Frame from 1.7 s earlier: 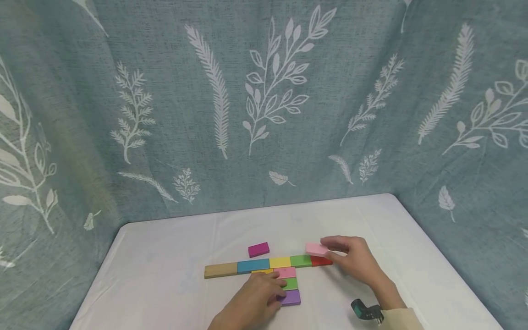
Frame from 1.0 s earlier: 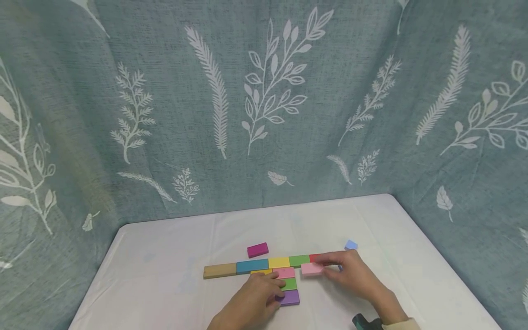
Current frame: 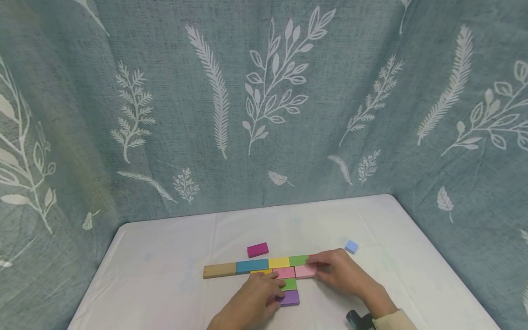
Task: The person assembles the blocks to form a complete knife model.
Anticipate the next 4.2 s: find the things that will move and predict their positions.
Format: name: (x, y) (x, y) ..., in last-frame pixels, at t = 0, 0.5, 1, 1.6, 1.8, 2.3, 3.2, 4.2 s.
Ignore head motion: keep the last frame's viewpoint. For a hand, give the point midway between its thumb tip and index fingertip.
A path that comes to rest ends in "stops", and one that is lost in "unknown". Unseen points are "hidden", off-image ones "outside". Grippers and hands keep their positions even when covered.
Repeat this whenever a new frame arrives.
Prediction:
magenta rectangular block: (257, 249) (257, 249) (257, 249) (257, 249) (257, 249) (257, 249) (272, 241) (317, 278)
right hand: (298, 264) (297, 265) (291, 251) (264, 230) (258, 231) (251, 240) (267, 235) (310, 270)

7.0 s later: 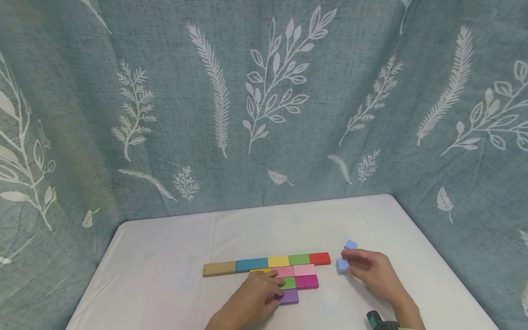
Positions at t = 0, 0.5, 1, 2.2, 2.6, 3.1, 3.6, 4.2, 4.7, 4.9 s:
small light blue block: (342, 265) (324, 266) (321, 268) stops
small light blue block: (351, 246) (351, 246) (351, 246) (351, 246) (351, 246) (350, 245) (349, 245) (318, 274) (307, 290) (307, 292)
right hand: (330, 259) (312, 259) (307, 261) (314, 247) (339, 232) (340, 239) (338, 240) (306, 267) (293, 284) (292, 287)

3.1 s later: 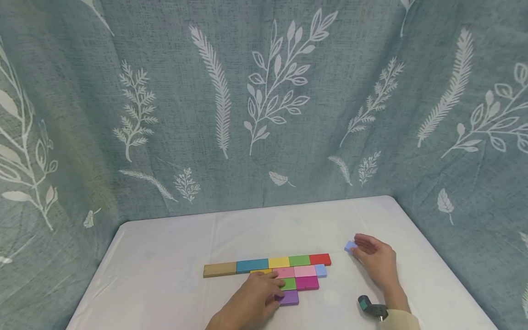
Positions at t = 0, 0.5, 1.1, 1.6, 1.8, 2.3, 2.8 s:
small light blue block: (351, 247) (350, 247) (319, 275) (308, 291) (308, 293) stops
right hand: (341, 240) (339, 242) (307, 269) (294, 285) (292, 288) stops

